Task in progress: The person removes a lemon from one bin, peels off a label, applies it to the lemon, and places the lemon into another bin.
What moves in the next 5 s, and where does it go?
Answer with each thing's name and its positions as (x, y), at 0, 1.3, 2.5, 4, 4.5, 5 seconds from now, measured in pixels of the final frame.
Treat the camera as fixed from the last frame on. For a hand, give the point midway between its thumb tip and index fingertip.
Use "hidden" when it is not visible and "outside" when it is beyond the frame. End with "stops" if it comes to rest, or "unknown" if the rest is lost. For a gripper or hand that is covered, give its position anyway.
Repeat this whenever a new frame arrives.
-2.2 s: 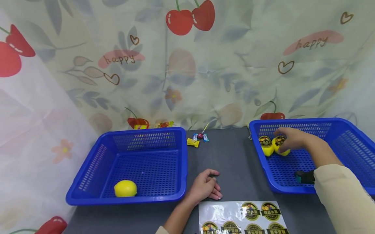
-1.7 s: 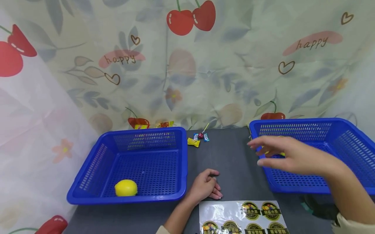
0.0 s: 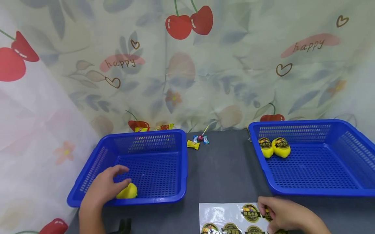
yellow lemon: (127, 191) (128, 187) (141, 174) (195, 165) (219, 175) (231, 179)

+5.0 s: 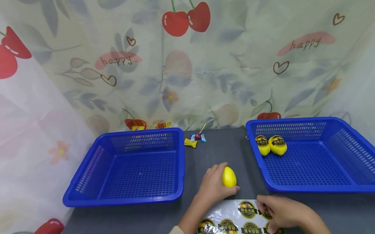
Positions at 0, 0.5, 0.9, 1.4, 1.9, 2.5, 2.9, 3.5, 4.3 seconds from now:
round black and gold sticker: (248, 209) (248, 209) (248, 209) (248, 209) (250, 209) (250, 210) (248, 199) (223, 169) (225, 171)
left hand: (231, 173) (230, 172) (242, 188) (246, 205) (246, 205) (246, 203) (246, 197) (223, 160) (224, 161)
right hand: (265, 219) (264, 219) (264, 218) (263, 218) (263, 218) (263, 218) (262, 218) (256, 215) (228, 164)

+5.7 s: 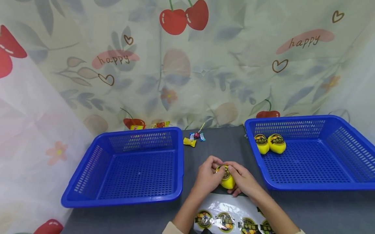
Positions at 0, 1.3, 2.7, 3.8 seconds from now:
yellow lemon: (227, 179) (227, 178) (229, 175) (240, 159)
round black and gold sticker: (224, 172) (224, 173) (230, 171) (243, 158)
left hand: (222, 164) (220, 168) (222, 170) (222, 178)

